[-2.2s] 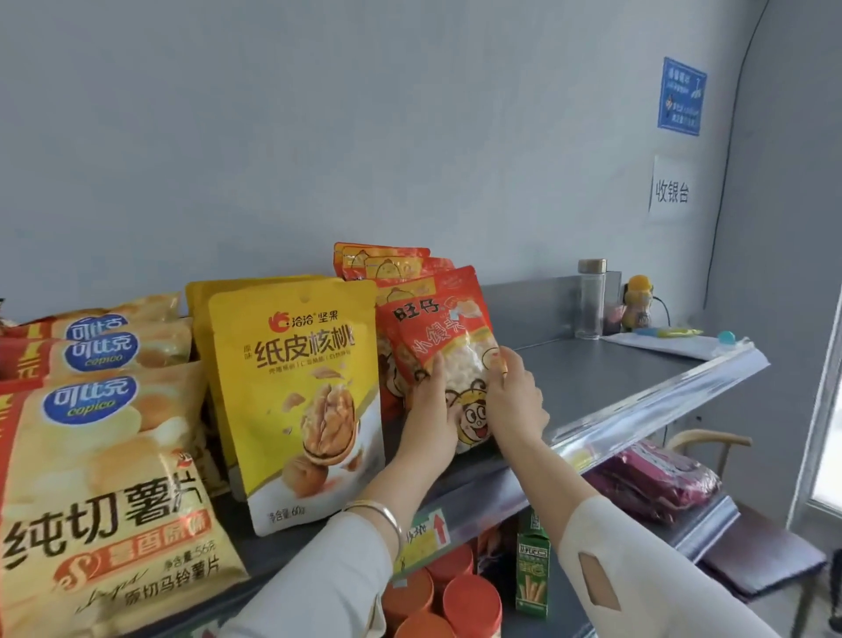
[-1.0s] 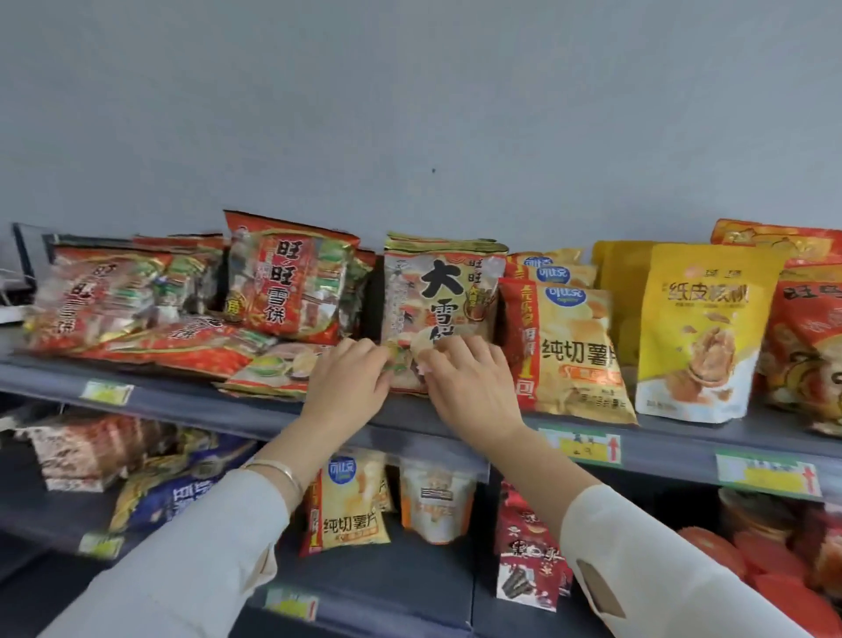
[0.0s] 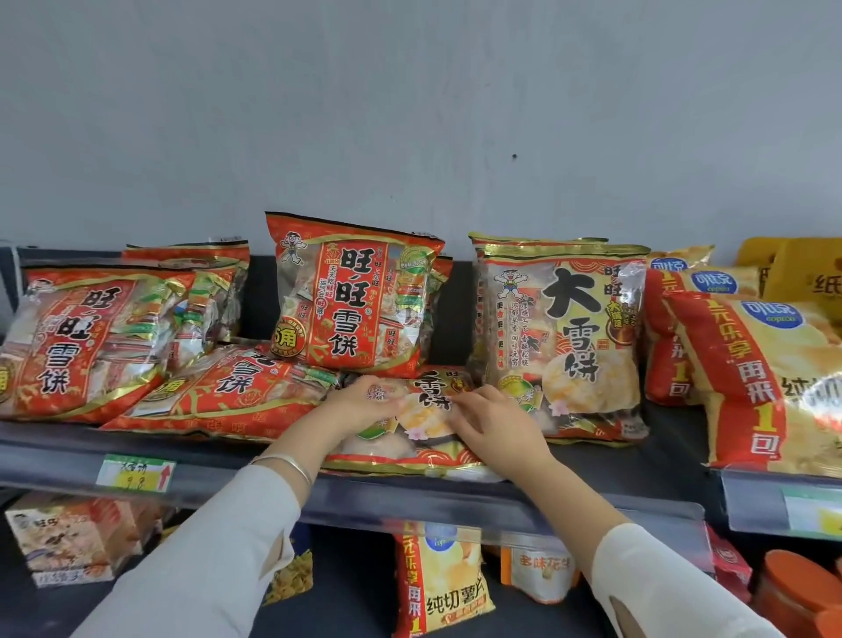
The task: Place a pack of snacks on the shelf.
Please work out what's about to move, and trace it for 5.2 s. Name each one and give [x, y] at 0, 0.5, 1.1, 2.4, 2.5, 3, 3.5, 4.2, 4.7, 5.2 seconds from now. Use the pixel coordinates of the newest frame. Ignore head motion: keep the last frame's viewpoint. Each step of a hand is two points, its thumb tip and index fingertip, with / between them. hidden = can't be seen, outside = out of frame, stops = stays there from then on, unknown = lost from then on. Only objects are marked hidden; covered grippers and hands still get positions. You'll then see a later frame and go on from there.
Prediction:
clear and gold large rice cracker bag: [410, 424] [424, 414] [383, 375] [542, 361] [545, 364] [568, 366] stops
red rice cracker bag: [230, 392] [230, 392] [230, 392] [230, 392] [230, 392] [230, 392] [230, 392] [230, 392] [245, 397] [251, 399]
red rice cracker bag: [353, 297] [353, 297] [353, 297] [353, 297] [353, 297] [353, 297] [353, 297] [353, 297] [359, 308] [370, 303]
left hand: [410, 398]/[381, 378] [376, 380]/[362, 373] [330, 370]/[336, 404] [490, 385]/[467, 325] [501, 424]/[478, 347] [524, 418]/[501, 349] [525, 423]/[501, 356] [261, 368]/[264, 339] [249, 347]/[233, 359] [252, 357]/[223, 323]
right hand: [449, 407]/[448, 390] [521, 375]/[502, 398] [468, 347]/[464, 364] [596, 364]/[641, 329] [595, 390]/[651, 364] [617, 414]/[641, 369] [591, 441]/[588, 379] [294, 386]/[294, 369] [311, 353]/[307, 310] [317, 351]/[326, 303]

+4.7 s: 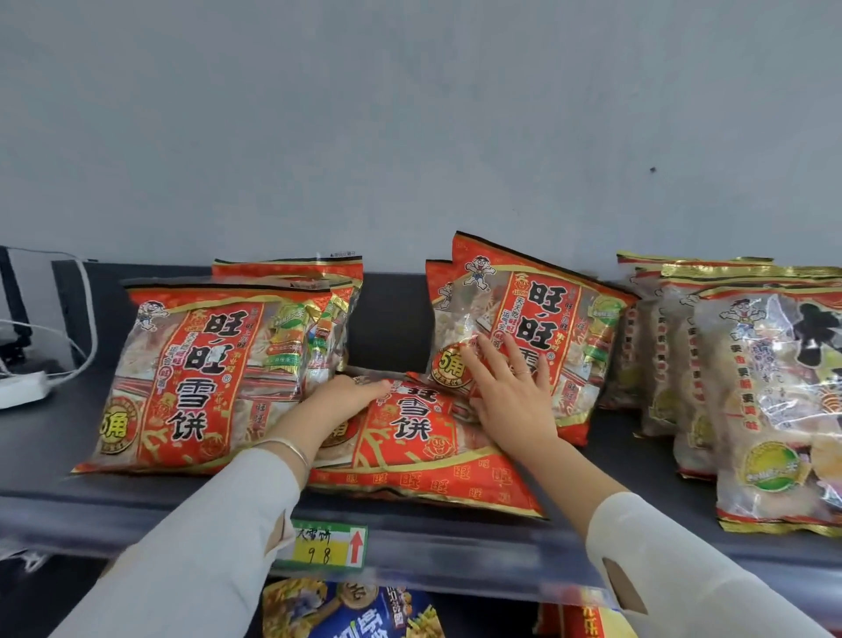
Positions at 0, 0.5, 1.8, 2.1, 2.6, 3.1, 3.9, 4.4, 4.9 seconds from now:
red rice cracker bag: [408, 441] [430, 445] [463, 438] [532, 393] [519, 409] [518, 412] [514, 415] [513, 414] [516, 376]
red rice cracker bag: [533, 335] [539, 329] [506, 297] stops
left hand: [394, 379]/[359, 390] [409, 392]/[357, 351] [418, 373]/[335, 288] [487, 366]/[408, 281] [468, 366]/[434, 353] [451, 342]/[465, 356] [426, 357]/[435, 377] [426, 354]/[436, 354] [375, 328]/[376, 306]
right hand: [470, 386]/[464, 337] [479, 384]/[485, 329] [505, 354]/[510, 341] [590, 336]/[614, 313] [585, 377]/[617, 362] [589, 357]/[594, 361] [591, 369]/[583, 365] [613, 373]/[618, 360] [467, 333]/[467, 315]

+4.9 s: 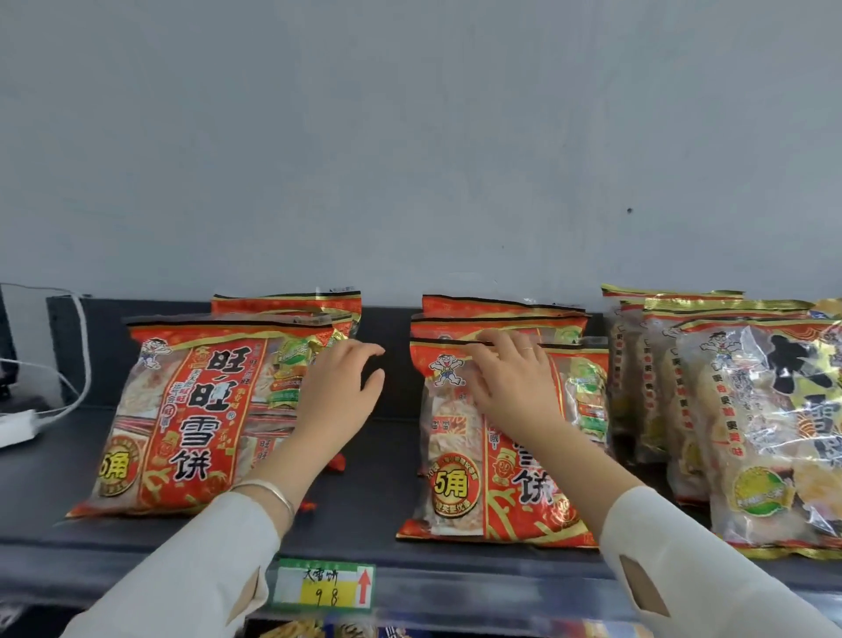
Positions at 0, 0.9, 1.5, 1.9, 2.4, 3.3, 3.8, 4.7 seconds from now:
red rice cracker bag: [210, 418] [210, 418] [210, 418] [210, 418] [210, 418] [246, 442] [284, 427] [294, 426]
red rice cracker bag: [276, 320] [311, 346] [308, 335] [328, 337] [346, 340] [311, 323] stops
red rice cracker bag: [287, 304] [296, 305] [274, 305] [308, 301] [332, 303] stops
left hand: [378, 362]/[378, 341] [275, 297]/[277, 295] [295, 325]/[289, 324] [314, 311]/[311, 313] [331, 303]/[325, 305] [251, 343]/[220, 329] [266, 359]/[245, 329] [315, 365]/[310, 337]
right hand: [466, 366]/[465, 349] [324, 297]/[316, 288] [309, 300]/[309, 292] [332, 292]/[330, 288] [350, 284]/[347, 275] [321, 341]/[322, 342] [318, 341]/[318, 304] [331, 352]/[336, 329]

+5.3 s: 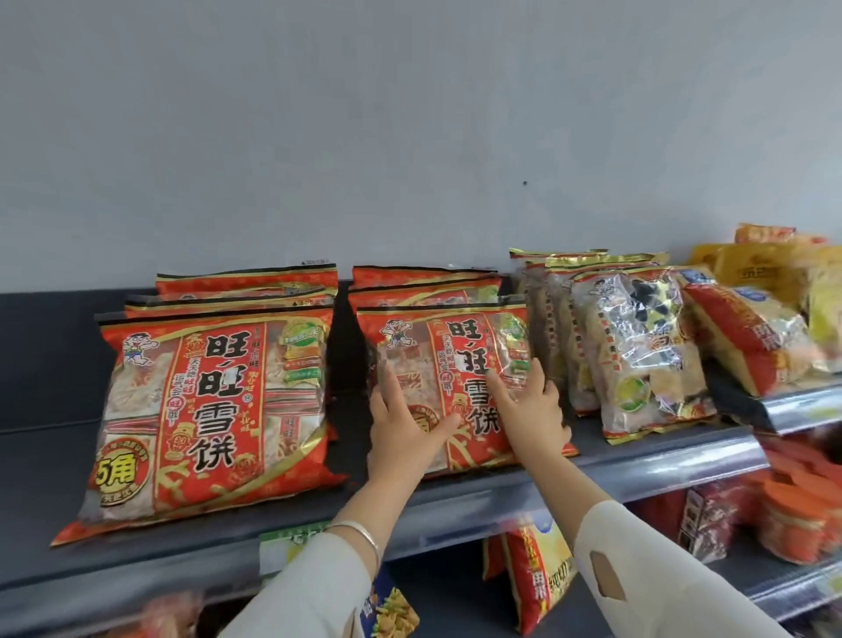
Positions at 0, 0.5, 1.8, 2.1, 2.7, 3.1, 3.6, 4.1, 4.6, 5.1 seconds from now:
red rice cracker bag: [460, 388] [455, 387] [478, 389] [478, 389] [478, 389] [478, 389] [478, 389] [478, 389] [478, 389] hidden
yellow walnut pouch: [822, 303] [822, 303] [822, 303] [822, 303] [822, 303] [822, 303] [805, 311] [808, 311] [828, 309] [822, 312]
left hand: [460, 412]/[386, 357] [457, 418]/[389, 365] [606, 420]/[609, 362] [619, 371]/[636, 332] [783, 355]/[797, 317] outside [822, 298]/[760, 277] [833, 304]/[770, 283] outside/[802, 268] [760, 228]/[753, 224]
right hand: [490, 369]/[535, 360] [476, 386]/[508, 356] [601, 401]/[618, 345] [640, 381]/[631, 345] [808, 352]/[814, 326] outside outside outside/[833, 282] outside [841, 221]/[813, 226]

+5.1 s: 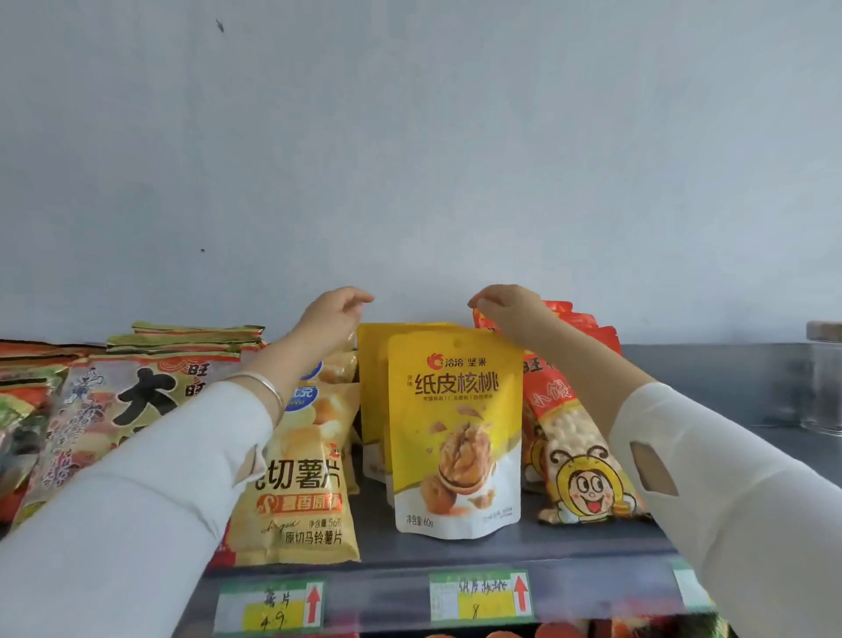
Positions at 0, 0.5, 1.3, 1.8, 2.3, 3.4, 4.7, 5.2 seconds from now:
yellow walnut pouch: [375, 335] [399, 335] [431, 333] [425, 329] stops
left hand: [358, 305]/[374, 298] [413, 300]/[410, 321] [427, 324]/[427, 329] [421, 300]/[429, 308] [385, 271]/[402, 275] [387, 405]/[371, 387] [566, 373]/[503, 387] [569, 376]/[529, 385]
right hand: [482, 297]/[468, 302] [424, 325]/[423, 325] [451, 332]/[453, 336] [449, 332]/[445, 330] [486, 281]/[476, 284] [502, 406]/[515, 388] [595, 397]/[587, 393] [598, 387]/[578, 390]

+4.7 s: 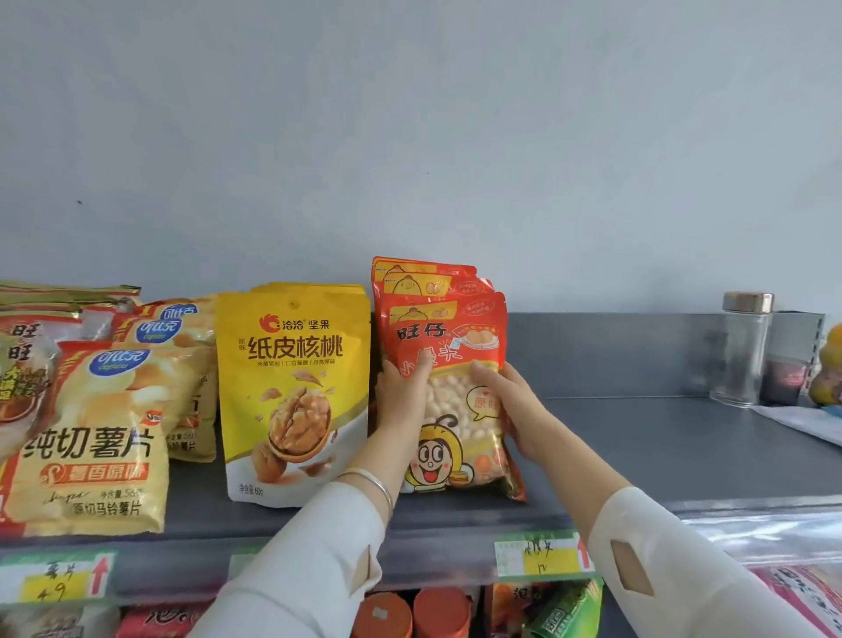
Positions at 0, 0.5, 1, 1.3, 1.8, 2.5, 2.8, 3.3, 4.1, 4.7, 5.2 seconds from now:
red mini-bun snack bag with bee: [450, 395] [456, 396] [461, 399] [463, 396] [462, 412] stops
red mini-bun snack bag with bee: [428, 272] [428, 272] [428, 272] [428, 272] [437, 273] [444, 272] [448, 273] [456, 276] [459, 278] [466, 280] [457, 281]
red mini-bun snack bag with bee: [421, 263] [421, 263] [421, 263] [421, 263] [421, 263] [421, 263] [421, 263] [441, 259] [457, 263] stops
left hand: [431, 339]/[386, 354] [440, 342]/[417, 353] [433, 344]/[418, 345] [448, 301]/[411, 283] [417, 271]/[377, 258] [414, 266]/[395, 269] [421, 271]/[406, 279] [423, 275]/[407, 267] [441, 266]/[429, 255] [451, 266]/[432, 251] [446, 325]/[424, 296]
right hand: [466, 365]/[466, 361] [475, 355]/[465, 358] [493, 344]/[478, 353] [514, 316]/[515, 312] [474, 265]/[469, 247] [466, 262]/[455, 265] [474, 267]/[462, 269] [491, 276]/[496, 275] [487, 270]/[475, 269] [494, 264]/[492, 257] [511, 306]/[521, 289]

